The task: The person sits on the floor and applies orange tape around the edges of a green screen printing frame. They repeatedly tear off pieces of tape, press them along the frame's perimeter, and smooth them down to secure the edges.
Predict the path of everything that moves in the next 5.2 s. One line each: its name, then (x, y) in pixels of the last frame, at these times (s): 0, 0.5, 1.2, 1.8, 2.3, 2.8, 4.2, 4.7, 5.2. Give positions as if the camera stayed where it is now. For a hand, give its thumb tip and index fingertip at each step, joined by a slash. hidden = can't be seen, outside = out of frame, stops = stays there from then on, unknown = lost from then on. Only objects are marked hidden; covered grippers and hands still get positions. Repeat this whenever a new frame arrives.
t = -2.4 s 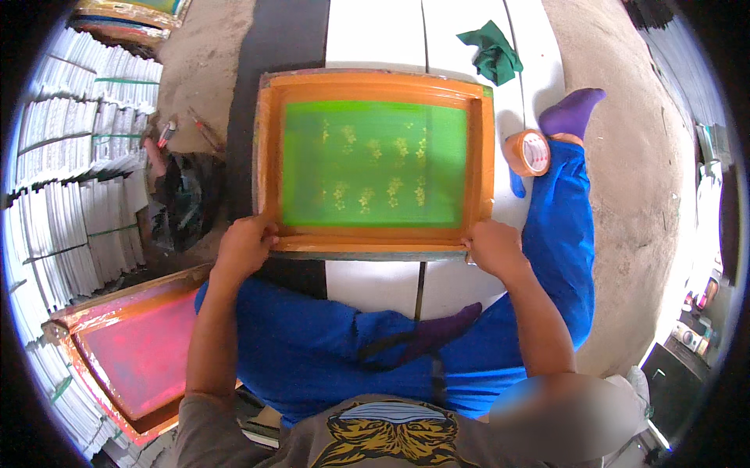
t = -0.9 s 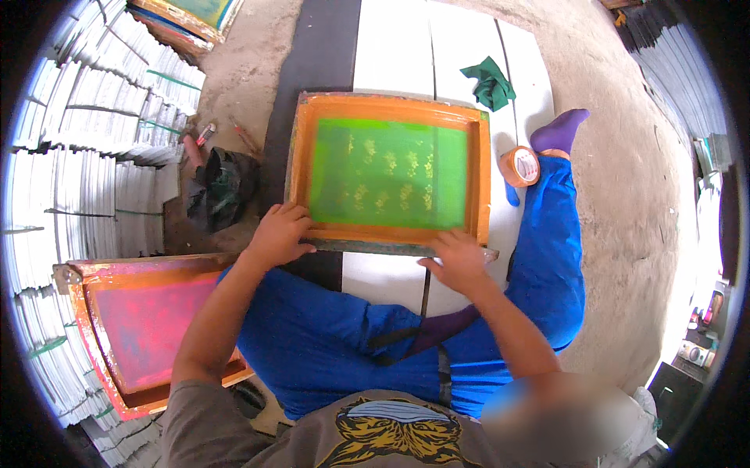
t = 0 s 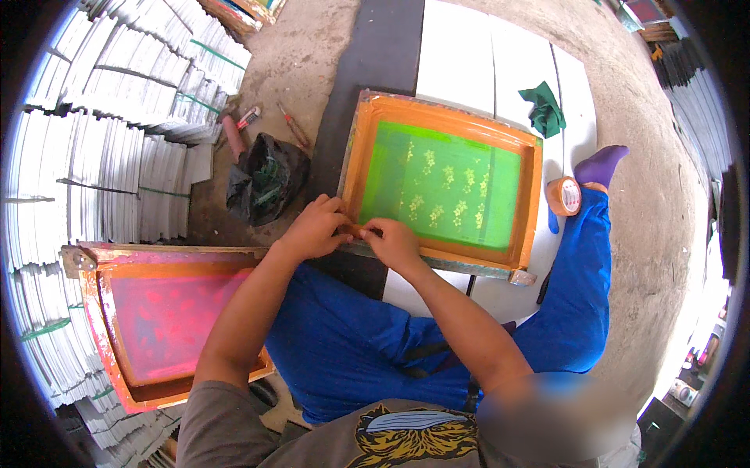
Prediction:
strip of orange tape: (431, 248) (431, 248) (428, 248) (430, 248) (431, 249) (431, 249) (428, 241) (476, 230) (593, 191)
left hand: (345, 240)/(348, 229) (346, 232)/(349, 220) (343, 251)/(344, 231) (343, 251)/(345, 231) (358, 259)/(357, 232) (359, 262)/(359, 241) (384, 268)/(401, 241) (387, 261)/(400, 243) (419, 263)/(417, 243)
right hand: (363, 232)/(366, 229) (362, 233)/(364, 230) (356, 229)/(360, 229) (364, 218)/(365, 220) (371, 213)/(374, 213) (369, 214)/(374, 217) (436, 185)/(435, 186) (511, 171)/(506, 172) (664, 165)/(650, 157)

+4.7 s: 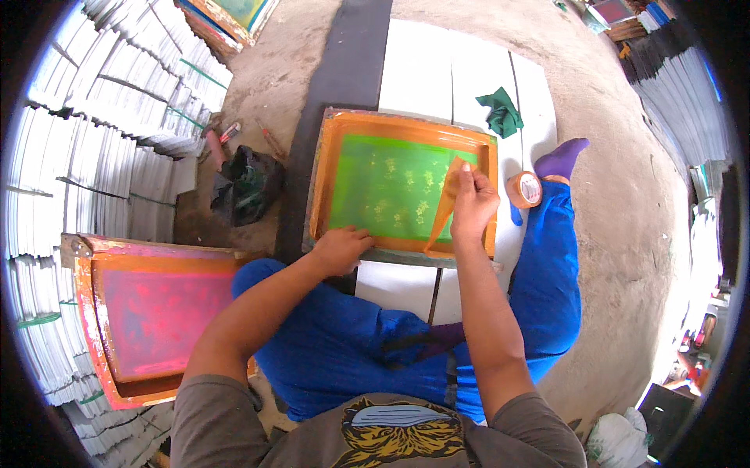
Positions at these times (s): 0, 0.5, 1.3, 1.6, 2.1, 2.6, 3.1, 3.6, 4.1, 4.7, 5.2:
strip of orange tape: (438, 225) (547, 179) (563, 226) (525, 225) (493, 232) (515, 260) (497, 255) (484, 226) (453, 271) (459, 290) (460, 303)
left hand: (359, 261)/(370, 243) (389, 262)/(386, 243) (407, 260)/(406, 244) (329, 249)/(326, 235) (451, 198)/(461, 181) (494, 255)/(500, 255) (508, 257)/(504, 249) (506, 194)/(490, 199) (413, 171)/(413, 190) (445, 253)/(449, 255) (444, 259)/(446, 265)
right hand: (465, 167)/(463, 169) (601, 132)/(587, 130) (613, 187)/(602, 179) (575, 182)/(561, 178) (558, 159)/(538, 145) (645, 168)/(627, 155) (632, 156)/(608, 125) (483, 232)/(481, 229) (454, 269)/(448, 269) (459, 270)/(454, 274) (460, 277)/(461, 281)

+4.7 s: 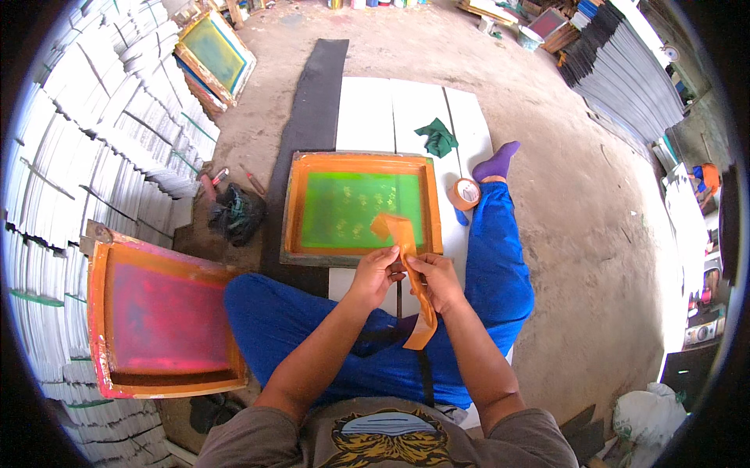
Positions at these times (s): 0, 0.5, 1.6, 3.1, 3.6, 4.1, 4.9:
strip of orange tape: (414, 276) (420, 292) (417, 289) (416, 282) (415, 280) (415, 275) (414, 265)
left hand: (395, 246)/(400, 249) (398, 254)/(402, 261) (405, 264)/(410, 268) (407, 265)/(400, 259) (400, 260)/(393, 257) (411, 271)/(409, 275) (405, 250)/(407, 250)
right hand: (410, 257)/(408, 264) (415, 269)/(417, 273) (416, 267)/(419, 272) (420, 257)/(422, 262) (420, 254)/(422, 259) (424, 246)/(426, 251) (412, 261)/(414, 268)

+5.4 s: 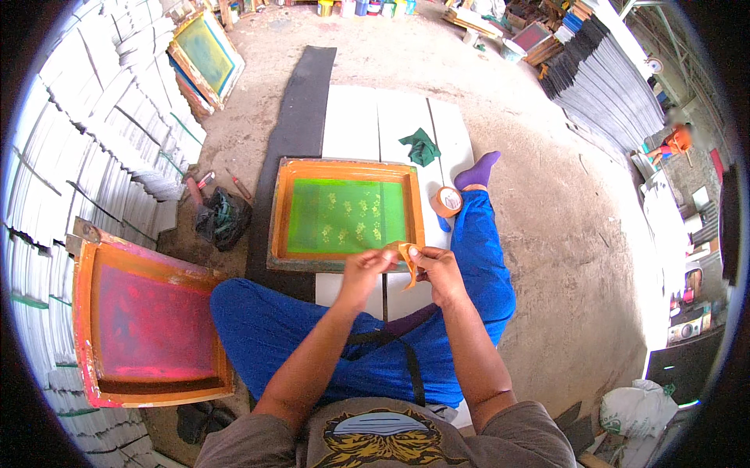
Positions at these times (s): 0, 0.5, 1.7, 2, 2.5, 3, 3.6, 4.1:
strip of orange tape: (408, 260) (402, 263) (405, 274) (409, 278) (410, 284) (404, 252) (410, 262) (396, 252)
left hand: (387, 249)/(393, 250) (397, 257)/(400, 258) (396, 263)/(395, 264) (402, 267)/(402, 265) (397, 255)/(396, 257) (384, 245)/(385, 242) (405, 249)/(410, 239) (371, 263)/(361, 251)
right hand: (411, 248)/(407, 255) (405, 252)/(404, 262) (407, 269)/(410, 270) (413, 267)/(412, 266) (434, 261)/(434, 257) (414, 252)/(416, 253) (420, 264)/(417, 252) (457, 245)/(460, 240)

